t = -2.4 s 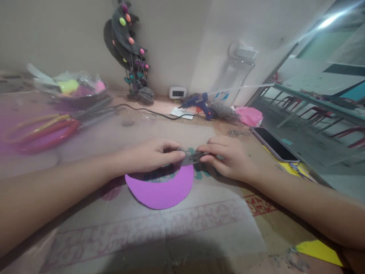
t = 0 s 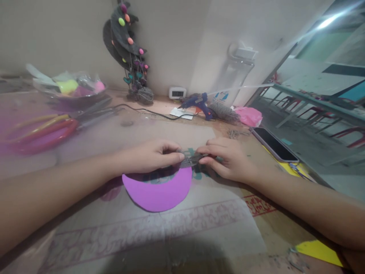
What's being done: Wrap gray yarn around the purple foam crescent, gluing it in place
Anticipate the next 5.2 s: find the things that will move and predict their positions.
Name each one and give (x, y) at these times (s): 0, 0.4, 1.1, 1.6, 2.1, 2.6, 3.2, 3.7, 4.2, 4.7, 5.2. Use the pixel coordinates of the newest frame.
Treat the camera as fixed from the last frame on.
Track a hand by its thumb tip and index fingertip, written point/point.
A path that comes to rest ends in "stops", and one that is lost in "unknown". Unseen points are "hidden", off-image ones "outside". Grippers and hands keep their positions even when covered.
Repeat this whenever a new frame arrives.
purple foam crescent with gray yarn: (163, 197) (162, 198) (163, 199) (163, 198) (163, 196) (162, 198) (164, 196) (166, 194) (170, 192) (170, 187) (176, 132)
small metal thread snips: (196, 158) (194, 160) (194, 159) (195, 159) (198, 155) (195, 159) (199, 154) (205, 128) (180, 146) stops
blue hot glue gun: (197, 102) (197, 102) (197, 102) (197, 102) (197, 102) (197, 102) (197, 102) (197, 102) (197, 102) (197, 103) (235, 82)
left hand: (185, 158)/(175, 168) (186, 159)/(175, 169) (186, 158)/(175, 169) (186, 158)/(177, 168) (184, 157)/(177, 168) (185, 158)/(176, 168) (185, 157)/(177, 168) (186, 154)/(178, 166) (187, 152)/(177, 164) (185, 145)/(177, 158) (175, 115)/(176, 120)
right hand: (201, 161)/(196, 155) (199, 162)/(195, 156) (198, 161)/(195, 155) (199, 161)/(195, 156) (201, 157)/(196, 153) (198, 162)/(195, 156) (203, 156)/(197, 153) (207, 134)/(196, 119) (212, 120)/(212, 110) (197, 110)/(198, 107) (219, 96)/(210, 112)

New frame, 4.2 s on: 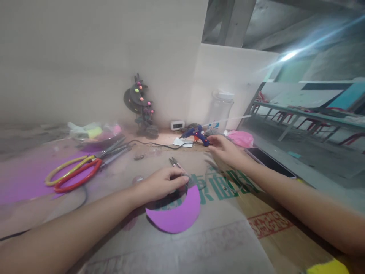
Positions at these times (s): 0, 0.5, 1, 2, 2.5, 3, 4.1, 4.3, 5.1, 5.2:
purple foam crescent with gray yarn: (179, 219) (179, 214) (179, 164) (198, 158) (197, 162) stops
blue hot glue gun: (196, 133) (194, 133) (217, 124) (223, 152) (222, 158) (219, 170) (216, 177) stops
left hand: (190, 179)/(183, 191) (187, 173)/(182, 186) (177, 152)/(179, 154) (185, 166)/(187, 163) (180, 161)/(174, 175) (184, 165)/(175, 177) stops
right hand: (208, 147)/(207, 139) (195, 139)/(196, 135) (208, 132)/(205, 142) (211, 165)/(205, 159) (209, 167)/(208, 170) (215, 178)/(218, 186) (211, 185)/(219, 187) (211, 185)/(219, 187) (211, 183)/(218, 185) (210, 182)/(217, 184)

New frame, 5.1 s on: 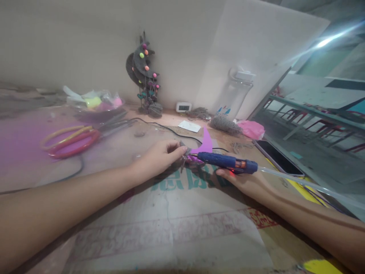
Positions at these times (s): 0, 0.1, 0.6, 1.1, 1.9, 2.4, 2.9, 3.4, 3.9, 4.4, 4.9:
purple foam crescent with gray yarn: (205, 148) (205, 148) (204, 147) (204, 146) (219, 158) (214, 151) (210, 134) (205, 128) (208, 138) (204, 150) (207, 156)
blue hot glue gun: (225, 161) (225, 161) (225, 160) (226, 158) (253, 121) (202, 115) stops
left hand: (188, 148)/(177, 160) (188, 149)/(177, 160) (189, 148)/(178, 159) (188, 149)/(179, 160) (192, 155)/(184, 166) (191, 149)/(181, 161) (185, 139)/(177, 152) (182, 136)/(174, 149) (187, 146)/(180, 157) (190, 148)/(182, 160) (188, 151)/(181, 162)
right hand: (215, 169)/(221, 172) (214, 168)/(220, 171) (216, 167)/(219, 169) (218, 165)/(217, 164) (242, 126)/(234, 132) (200, 121)/(202, 121) (216, 128)/(214, 120) (178, 177)/(174, 170) (200, 151)/(197, 158) (206, 145)/(204, 152) (207, 138)/(206, 142)

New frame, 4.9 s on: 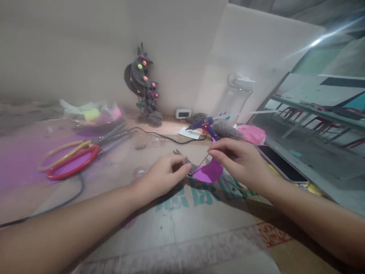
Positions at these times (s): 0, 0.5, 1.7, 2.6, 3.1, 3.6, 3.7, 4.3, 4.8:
purple foam crescent with gray yarn: (212, 170) (217, 174) (227, 183) (229, 192) (222, 164) (227, 162) (227, 161) (225, 162) (224, 162)
left hand: (192, 165)/(185, 177) (191, 164)/(185, 175) (194, 170)/(189, 180) (196, 176)/(184, 185) (190, 161)/(185, 173) (197, 173)/(192, 146) (197, 177)/(198, 153) (192, 175)/(194, 163) (190, 176)/(194, 164)
right hand: (211, 152)/(210, 156) (222, 157)/(220, 162) (220, 154)/(213, 149) (202, 178)/(205, 180) (211, 178)/(205, 158) (207, 170)/(211, 183) (207, 170)/(211, 183) (205, 172)/(210, 184) (205, 174)/(208, 184)

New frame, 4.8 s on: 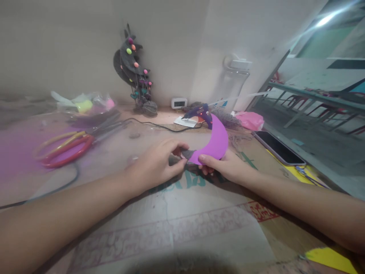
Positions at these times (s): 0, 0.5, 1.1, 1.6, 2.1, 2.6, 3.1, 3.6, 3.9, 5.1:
purple foam crescent with gray yarn: (217, 145) (212, 143) (212, 142) (211, 143) (213, 142) (213, 141) (212, 140) (225, 160) (228, 169) (207, 186)
small metal thread snips: (173, 141) (173, 141) (173, 141) (173, 141) (173, 141) (173, 141) (173, 141) (173, 141) (173, 141) (204, 168)
left hand: (182, 160)/(187, 149) (191, 162)/(187, 161) (189, 156)/(187, 166) (189, 159)/(186, 167) (188, 157)/(187, 160) (188, 155)/(186, 162) (188, 154)/(185, 165) (192, 165)/(189, 168) (193, 172)/(190, 173) (192, 171)/(186, 176)
right hand: (197, 157)/(201, 168) (199, 160)/(207, 172) (199, 160)/(207, 173) (198, 161)/(205, 172) (199, 159)/(206, 170) (200, 159)/(207, 170) (200, 157)/(207, 169) (214, 133)/(216, 132) (180, 149)/(180, 143) (208, 173)/(201, 164)

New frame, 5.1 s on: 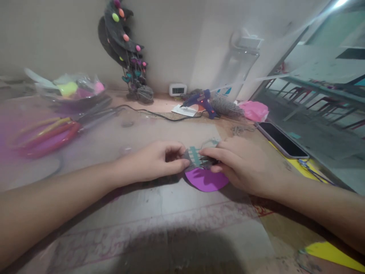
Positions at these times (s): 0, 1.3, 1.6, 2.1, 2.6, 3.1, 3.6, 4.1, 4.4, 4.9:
small metal thread snips: (205, 161) (197, 168) (198, 168) (198, 166) (197, 167) (205, 159) (208, 154) (208, 155) (205, 158) (199, 165)
right hand: (208, 166)/(201, 156) (202, 172)/(197, 163) (202, 172)/(196, 163) (203, 172)/(196, 161) (202, 170)/(197, 163) (209, 163)/(200, 151) (210, 158)/(201, 148) (209, 158)/(201, 148) (209, 162)/(201, 152) (202, 172)/(197, 159)

